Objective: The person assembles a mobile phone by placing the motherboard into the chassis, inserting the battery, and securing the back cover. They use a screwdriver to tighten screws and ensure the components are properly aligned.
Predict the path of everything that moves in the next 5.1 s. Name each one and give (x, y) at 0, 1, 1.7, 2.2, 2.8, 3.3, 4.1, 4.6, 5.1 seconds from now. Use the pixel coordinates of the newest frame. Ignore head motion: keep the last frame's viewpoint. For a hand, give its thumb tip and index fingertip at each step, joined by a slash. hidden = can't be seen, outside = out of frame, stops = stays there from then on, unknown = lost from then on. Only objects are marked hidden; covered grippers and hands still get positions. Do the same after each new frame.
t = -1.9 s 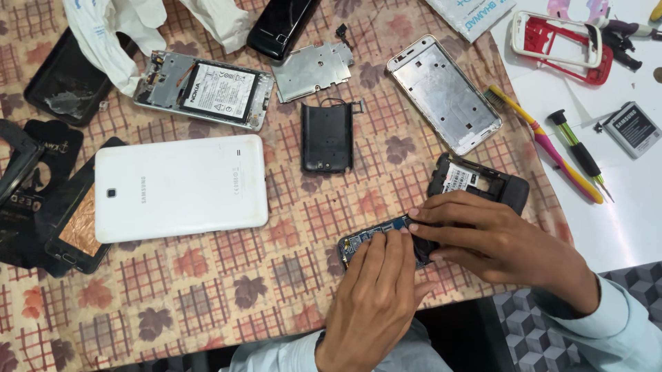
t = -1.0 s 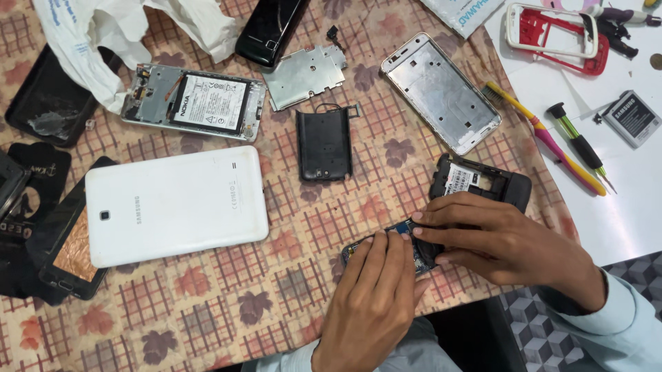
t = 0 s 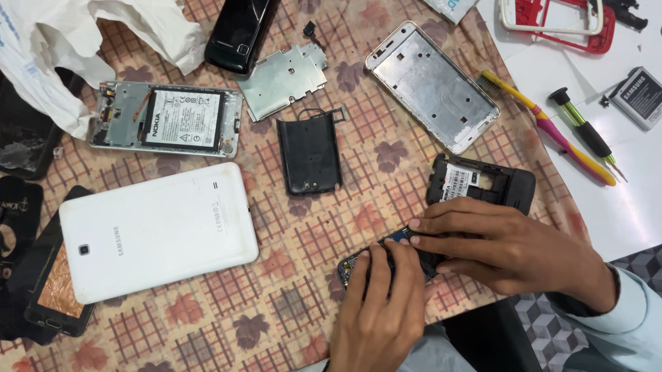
phone body with blue motherboard: (389, 261) (397, 274) (407, 289) (398, 293) (395, 297) (392, 312) (372, 330) (372, 330) (379, 320)
black phone chassis with white label: (481, 186) (481, 186) (481, 186) (481, 186) (481, 186) (481, 186) (487, 193) (410, 257) (388, 272)
left hand: (417, 276)/(403, 248) (414, 289)/(402, 247) (400, 299)/(391, 251) (373, 308)/(362, 262) (370, 309)/(362, 259) (366, 313)/(363, 262) (353, 321)/(325, 259) (345, 331)/(318, 269) (361, 328)/(336, 266)
right hand: (444, 275)/(419, 242) (440, 267)/(416, 236) (440, 267)/(416, 241) (437, 269)/(409, 237) (435, 276)/(410, 241) (469, 250)/(453, 211) (509, 228)/(503, 182) (446, 280)/(415, 243) (418, 285)/(385, 250)

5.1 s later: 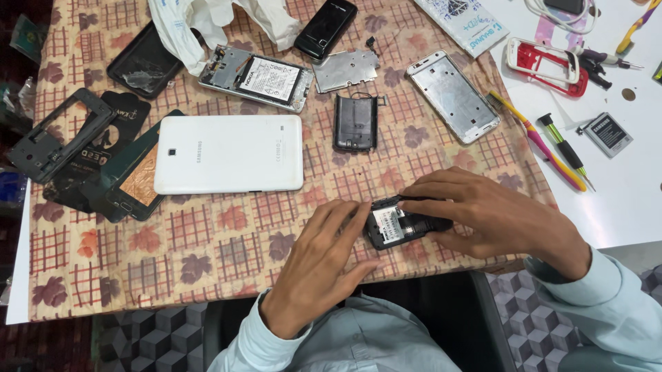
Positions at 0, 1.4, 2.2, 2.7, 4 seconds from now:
phone body with blue motherboard: (405, 223) (412, 219) (408, 216) (401, 216) (404, 198)
black phone chassis with white label: (408, 220) (407, 221) (406, 220) (399, 219) (397, 199)
left hand: (379, 266)/(364, 203) (381, 259)/(361, 206) (381, 254)/(383, 225) (377, 248)/(386, 227) (382, 214)/(390, 196)
right hand: (432, 242)/(406, 205) (449, 237)/(427, 192) (449, 242)/(431, 204) (428, 241)/(409, 196) (423, 217)/(419, 195)

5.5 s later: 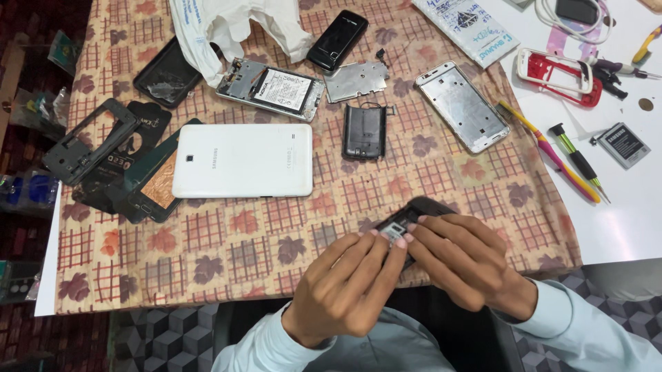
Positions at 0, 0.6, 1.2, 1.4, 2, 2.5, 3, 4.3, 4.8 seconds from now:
phone body with blue motherboard: (405, 234) (420, 269) (392, 242) (395, 245) (393, 245) (397, 248) (389, 243) (385, 253) (393, 255)
black phone chassis with white label: (405, 230) (421, 271) (394, 241) (397, 244) (395, 241) (398, 244) (390, 240) (386, 248) (394, 250)
left hand: (393, 254)/(400, 240) (393, 272)/(400, 258) (385, 253)/(390, 242) (384, 262)/(389, 246) (374, 251)/(376, 240) (377, 263)/(376, 240) (364, 253)/(369, 236) (359, 265)/(365, 248) (383, 281)/(383, 262)
right hand: (412, 253)/(412, 232) (422, 280)/(437, 270) (418, 274)/(410, 261) (428, 287)/(421, 271) (421, 254)/(419, 248) (418, 244)/(417, 240) (407, 252)/(413, 239) (408, 251)/(401, 245) (407, 261)/(399, 253)

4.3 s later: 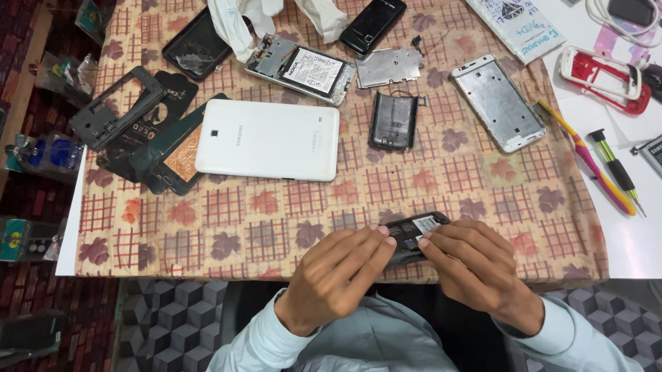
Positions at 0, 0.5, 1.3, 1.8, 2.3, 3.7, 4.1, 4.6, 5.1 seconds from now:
phone body with blue motherboard: (408, 243) (416, 245) (405, 239) (416, 259) (412, 248) (406, 248) (402, 241) (407, 233) (407, 234)
black phone chassis with white label: (409, 239) (417, 241) (405, 235) (416, 257) (412, 245) (405, 246) (402, 240) (406, 232) (406, 233)
left hand: (380, 253)/(388, 237) (404, 271)/(407, 252) (400, 262)/(405, 248) (403, 265)/(409, 248) (406, 256)/(411, 241) (376, 234)/(383, 220) (376, 226)/(377, 216) (377, 225)/(372, 201) (392, 245)/(380, 204)
right hand: (430, 244)/(424, 237) (428, 253)/(421, 244) (430, 268)/(424, 257) (457, 263)/(449, 267) (440, 258)/(435, 242) (420, 300)/(421, 246) (410, 286)/(410, 218) (413, 266)/(408, 212) (410, 265)/(401, 214)

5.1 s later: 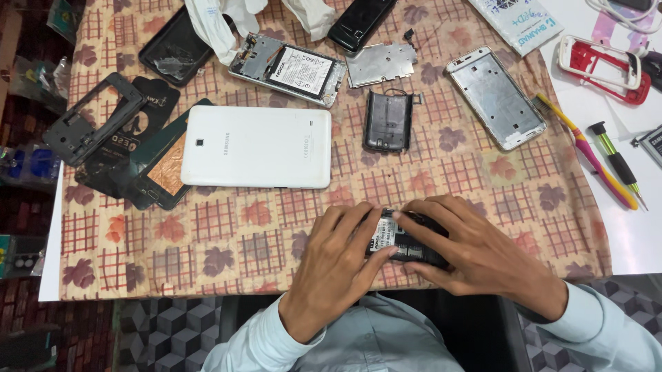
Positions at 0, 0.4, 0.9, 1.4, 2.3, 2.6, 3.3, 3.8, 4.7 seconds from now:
left hand: (391, 250)/(377, 209) (392, 250)/(378, 206) (393, 251)/(383, 212) (393, 249)/(383, 211) (399, 252)/(384, 210) (400, 253)/(386, 210) (397, 263)/(388, 207) (394, 263)/(388, 208) (388, 261)/(392, 234)
right hand: (409, 269)/(399, 217) (405, 268)/(396, 216) (407, 269)/(397, 214) (427, 278)/(420, 208) (439, 264)/(432, 208) (442, 263)/(440, 215) (437, 265)/(441, 210) stops

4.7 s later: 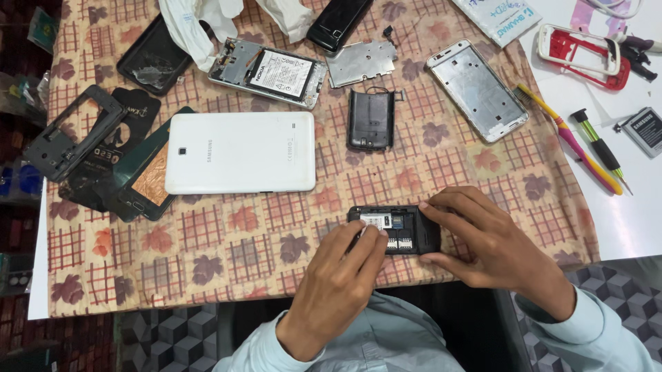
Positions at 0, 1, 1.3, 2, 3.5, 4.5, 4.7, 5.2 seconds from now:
phone body with blue motherboard: (394, 230) (397, 231) (396, 233) (390, 233) (393, 229) (396, 244) stops
black phone chassis with white label: (394, 229) (396, 231) (395, 232) (390, 233) (393, 228) (395, 244) (394, 250) (396, 252)
left hand: (378, 263)/(379, 235) (379, 257)/(384, 232) (393, 263)/(389, 235) (419, 265)/(404, 223) (374, 259)/(367, 208) (385, 278)/(376, 214) (388, 278)/(387, 221) (381, 260)/(380, 234)
right hand: (425, 261)/(424, 208) (422, 264)/(420, 209) (417, 263)/(418, 209) (430, 266)/(423, 211) (428, 261)/(425, 213) (418, 253)/(411, 214) (412, 239)/(406, 218) (410, 241)/(408, 226)

